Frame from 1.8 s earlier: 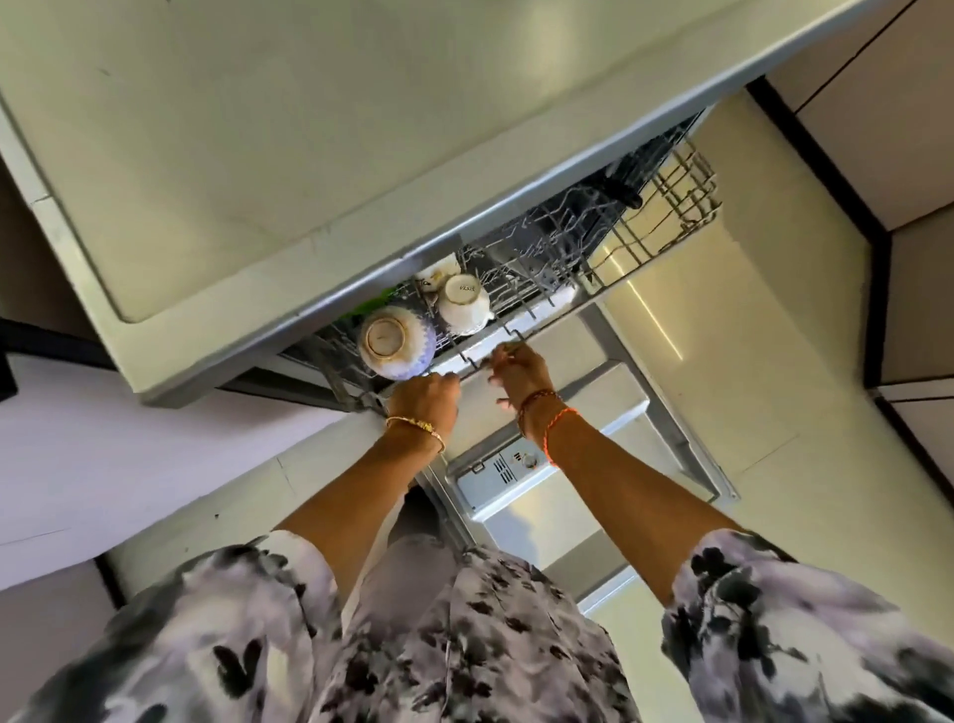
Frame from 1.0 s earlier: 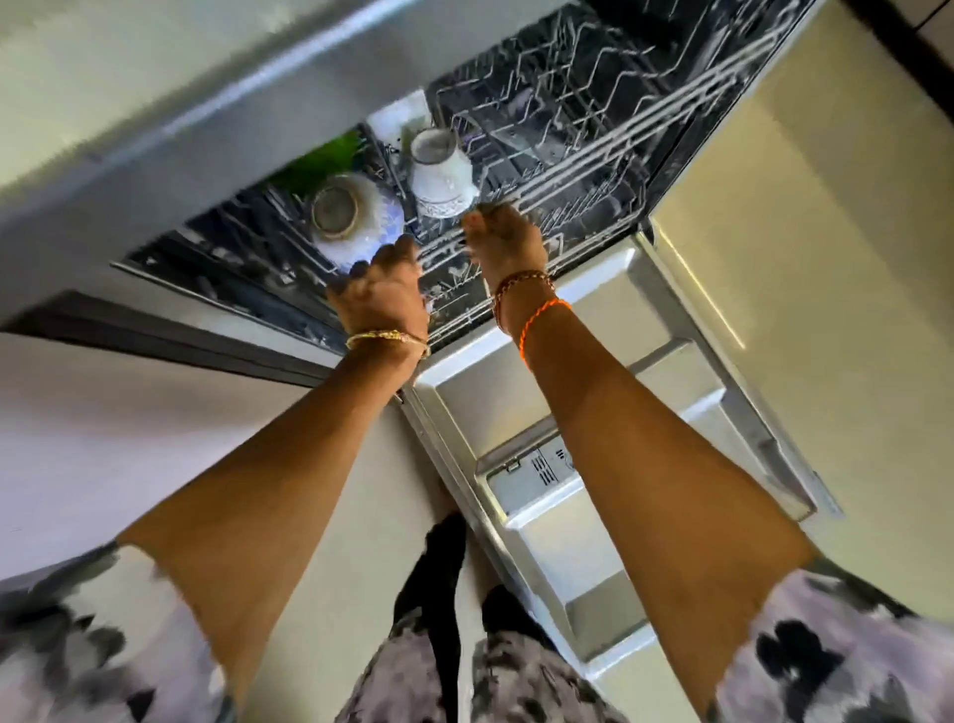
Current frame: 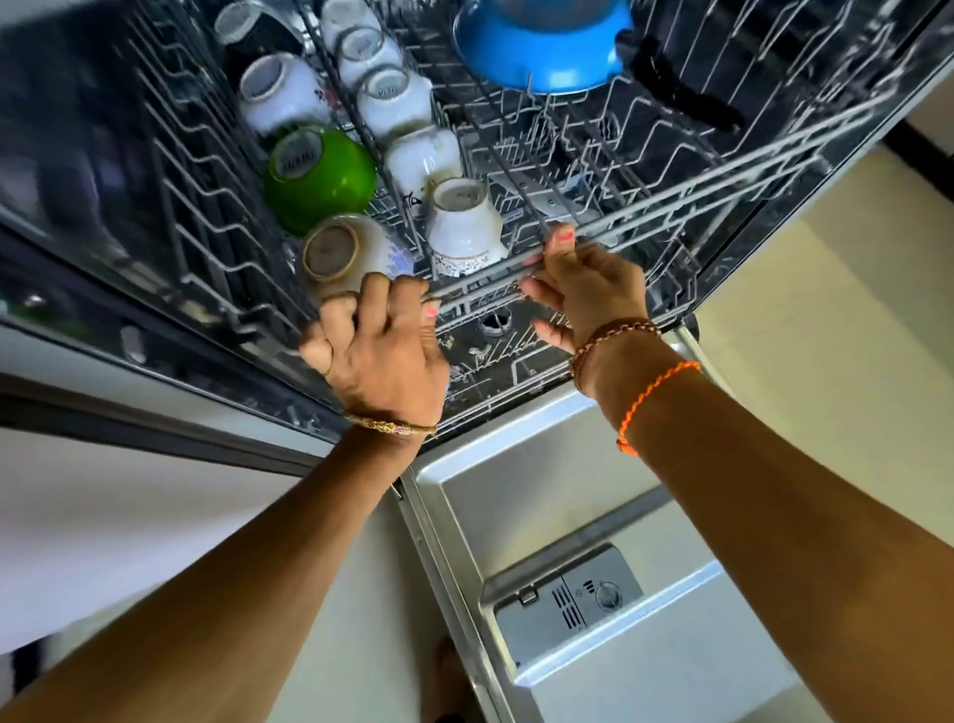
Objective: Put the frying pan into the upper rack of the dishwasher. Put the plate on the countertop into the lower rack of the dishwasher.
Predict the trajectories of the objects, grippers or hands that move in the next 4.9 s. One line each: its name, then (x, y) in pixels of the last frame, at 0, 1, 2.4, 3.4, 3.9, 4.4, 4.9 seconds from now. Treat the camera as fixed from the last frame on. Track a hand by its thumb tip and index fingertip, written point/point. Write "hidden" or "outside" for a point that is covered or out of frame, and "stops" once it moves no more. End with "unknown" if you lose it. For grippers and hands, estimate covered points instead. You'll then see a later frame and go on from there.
upper dishwasher rack: (484, 134) (513, 178) (513, 178) (513, 178) (513, 178) (513, 178) hidden
lower dishwasher rack: (544, 313) (528, 308) (665, 571) (706, 639) stops
left hand: (409, 313)/(411, 293) (533, 398)/(525, 359) (651, 662)/(660, 637) (742, 645)/(712, 640) unknown
right hand: (543, 228)/(534, 262) (573, 373)/(555, 322) outside outside unknown

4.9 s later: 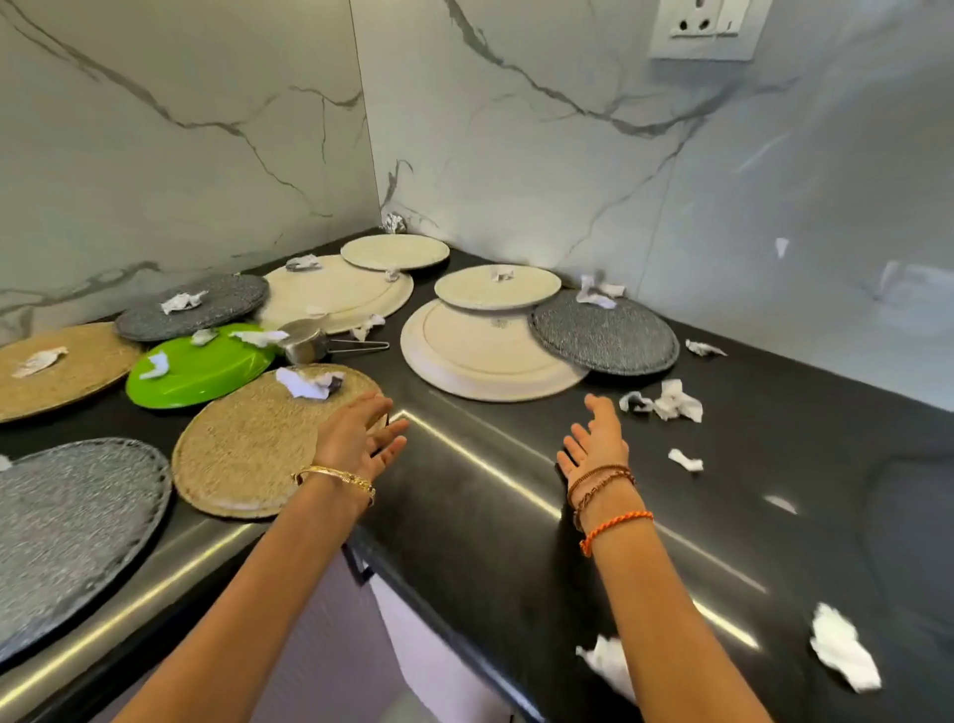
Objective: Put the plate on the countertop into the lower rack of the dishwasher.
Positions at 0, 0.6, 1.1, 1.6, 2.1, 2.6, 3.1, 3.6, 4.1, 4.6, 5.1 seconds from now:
small white speckled plate: (498, 286) (498, 286) (489, 277) (472, 224) (457, 148) (469, 194) (656, 322) hidden hidden outside outside
small dark grey speckled plate: (604, 332) (600, 327) (592, 325) (596, 315) (615, 262) (663, 252) outside hidden hidden hidden outside
left hand: (386, 400)/(390, 394) (449, 309)/(462, 323) (486, 284)/(488, 295) (466, 217)/(456, 203) (447, 145)/(434, 155) (441, 140)/(429, 150) (618, 217)/(649, 227) unknown
right hand: (578, 397)/(571, 418) (609, 328)/(591, 326) (583, 335)/(580, 366) (582, 308)/(579, 312) (604, 258)/(607, 251) (676, 231)/(672, 244) outside unknown

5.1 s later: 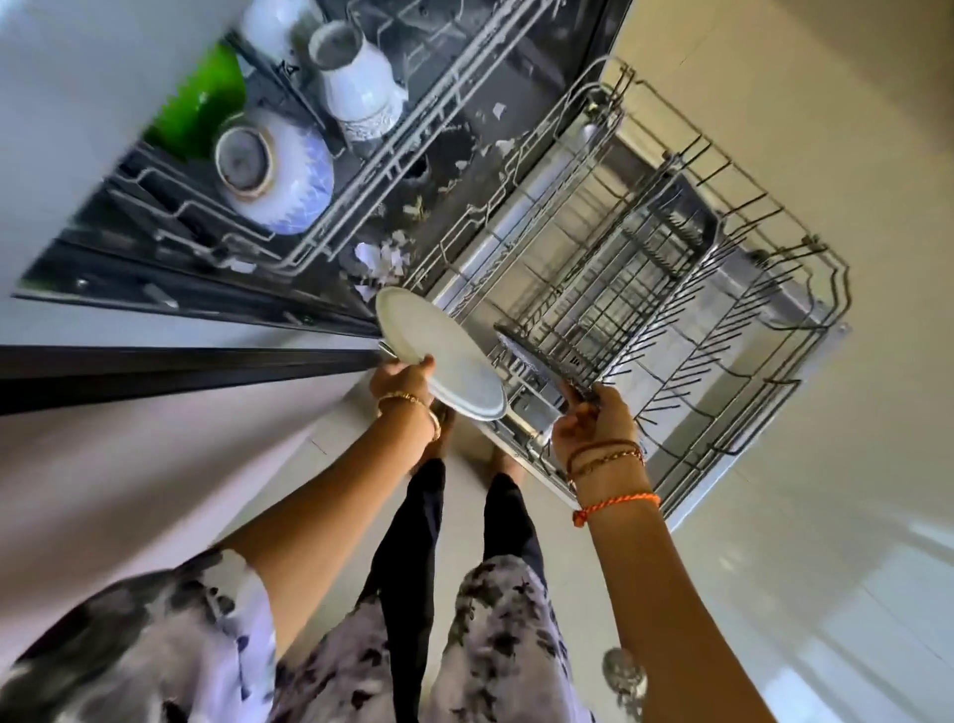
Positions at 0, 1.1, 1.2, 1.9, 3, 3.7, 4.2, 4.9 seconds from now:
small white speckled plate: (441, 353) (425, 358) (415, 360) (437, 378) (423, 371) (437, 375) (437, 401) (417, 395)
small dark grey speckled plate: (549, 365) (529, 351) (523, 348) (517, 343) (514, 338) (482, 341) (462, 371) (443, 371)
left hand: (438, 359)/(422, 361) (399, 349)/(391, 351) (397, 348)/(388, 351) (435, 379)/(419, 372) (398, 352)/(376, 347) (435, 362)/(415, 380) (416, 376)/(396, 358) (388, 367)/(393, 361)
right hand: (584, 384)/(580, 392) (562, 363)/(566, 373) (559, 360)/(561, 371) (551, 358)/(552, 369) (546, 349)/(547, 358) (521, 362)/(526, 366) (472, 399)/(477, 406) (458, 405)/(462, 410)

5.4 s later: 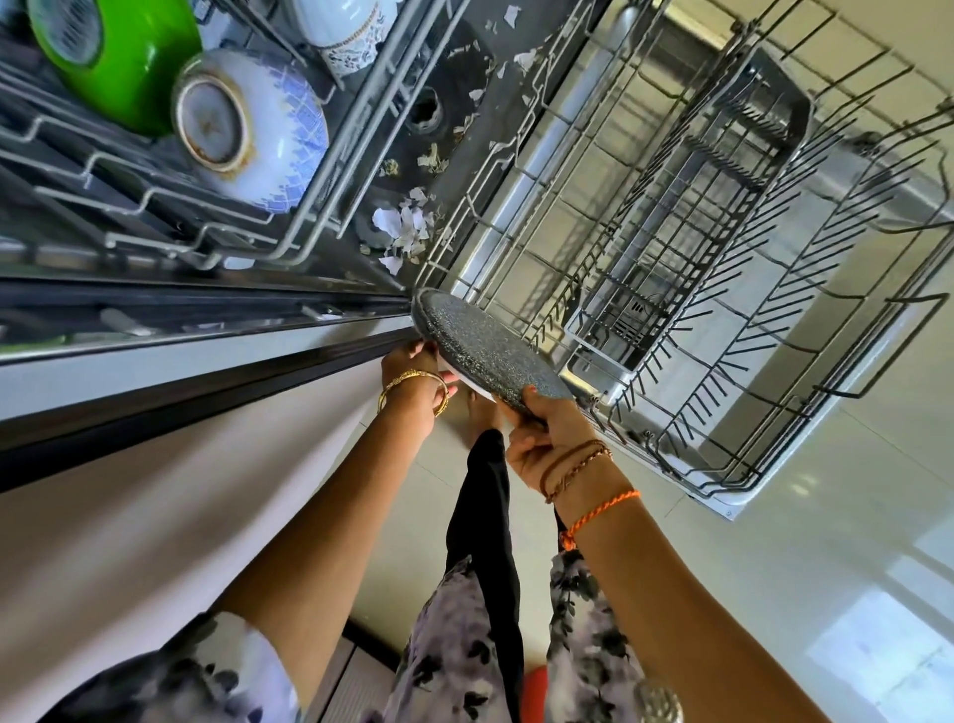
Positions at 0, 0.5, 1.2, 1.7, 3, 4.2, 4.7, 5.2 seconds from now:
small white speckled plate: (470, 382) (462, 367) (498, 402) stops
left hand: (426, 348)/(437, 336) (422, 326)/(411, 307) (471, 347)/(463, 330) (419, 313)/(414, 290) unknown
right hand: (515, 397)/(523, 400) (487, 373)/(487, 381) (561, 375)/(563, 380) (510, 396)/(513, 368) unknown

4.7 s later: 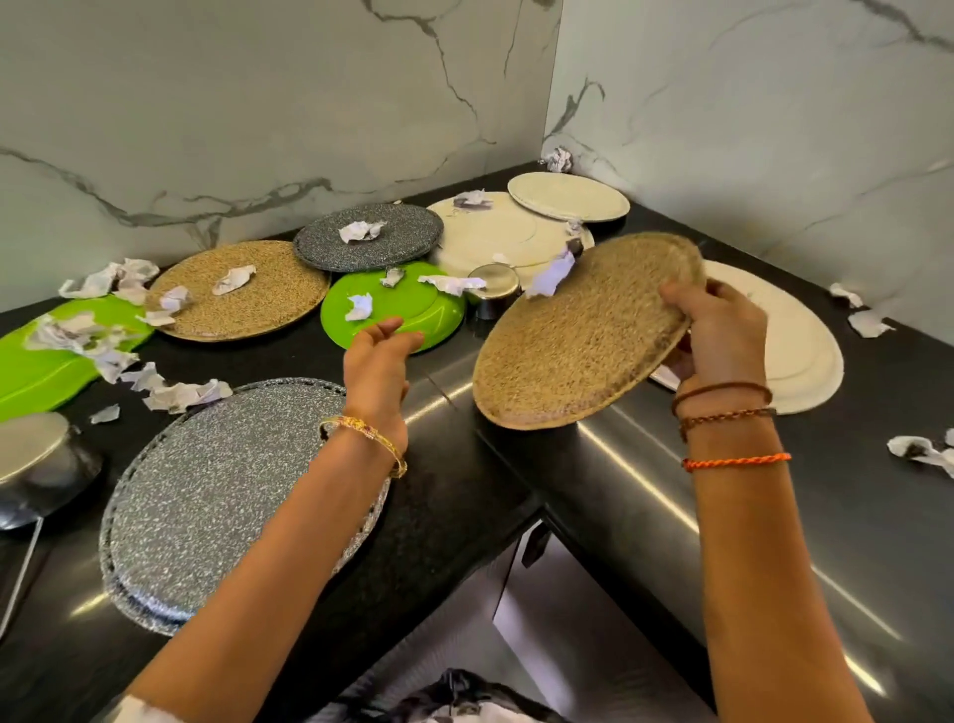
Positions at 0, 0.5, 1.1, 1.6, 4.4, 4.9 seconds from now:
tan speckled plate: (589, 331) (536, 255) (458, 342) (497, 287) hidden outside
large grey speckled plate: (231, 499) (231, 499) (257, 502) (226, 403) outside outside
left hand: (421, 334)/(408, 321) (296, 355)/(262, 333) (252, 447)/(154, 420) (228, 305)/(189, 288) outside outside
right hand: (652, 279)/(656, 281) (592, 235)/(607, 216) (532, 316)/(551, 322) (579, 283)/(593, 295) unknown

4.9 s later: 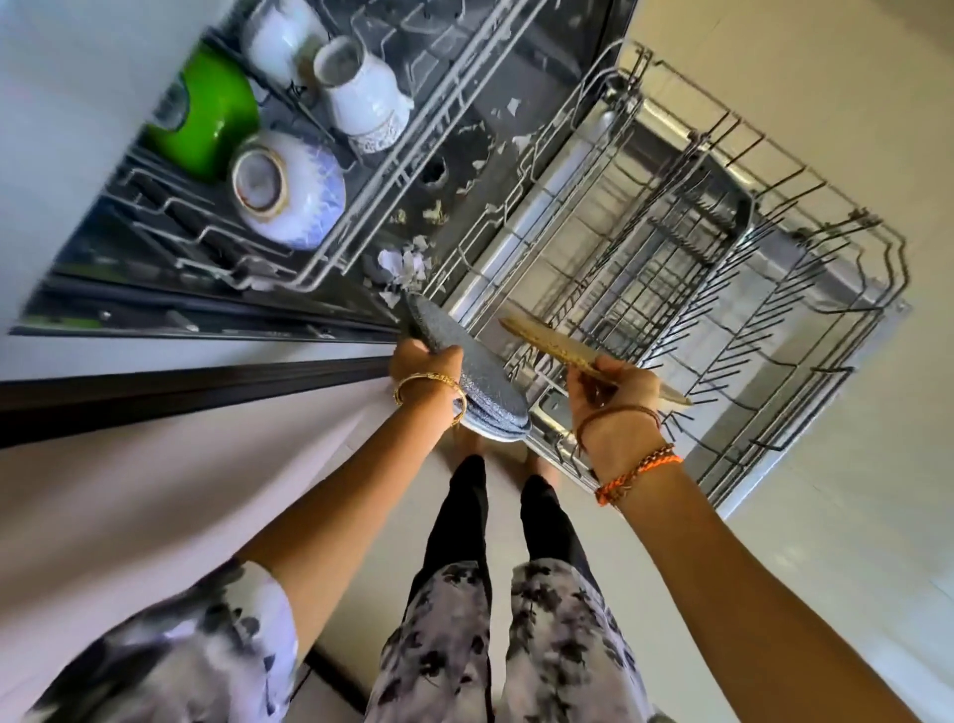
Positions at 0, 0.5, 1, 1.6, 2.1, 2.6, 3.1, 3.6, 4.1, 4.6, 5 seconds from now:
tan speckled plate: (593, 359) (597, 381) (610, 373) (586, 380) (575, 383) (484, 370) (465, 365) (479, 363) (473, 369) (487, 372) (484, 355)
large grey speckled plate: (470, 362) (487, 380) (508, 394) (481, 382) (476, 369) (462, 394) stops
left hand: (459, 351)/(439, 354) (475, 382)/(419, 340) (499, 416)/(464, 357) (422, 345)/(434, 325) (482, 398)/(444, 331) (409, 325)/(418, 341) (426, 332)/(419, 321) (435, 327)/(436, 323) (437, 332)/(432, 334) (445, 339)/(437, 327) (448, 330)/(437, 315)
right hand: (588, 370)/(597, 362) (589, 394)/(595, 383) (598, 385)/(609, 377) (578, 394)/(591, 382) (574, 395)/(582, 385) (508, 417)/(511, 410) (486, 421)/(490, 419) (495, 421)/(494, 419) (496, 422)/(497, 421) (515, 428)/(507, 426) (516, 407)/(514, 407)

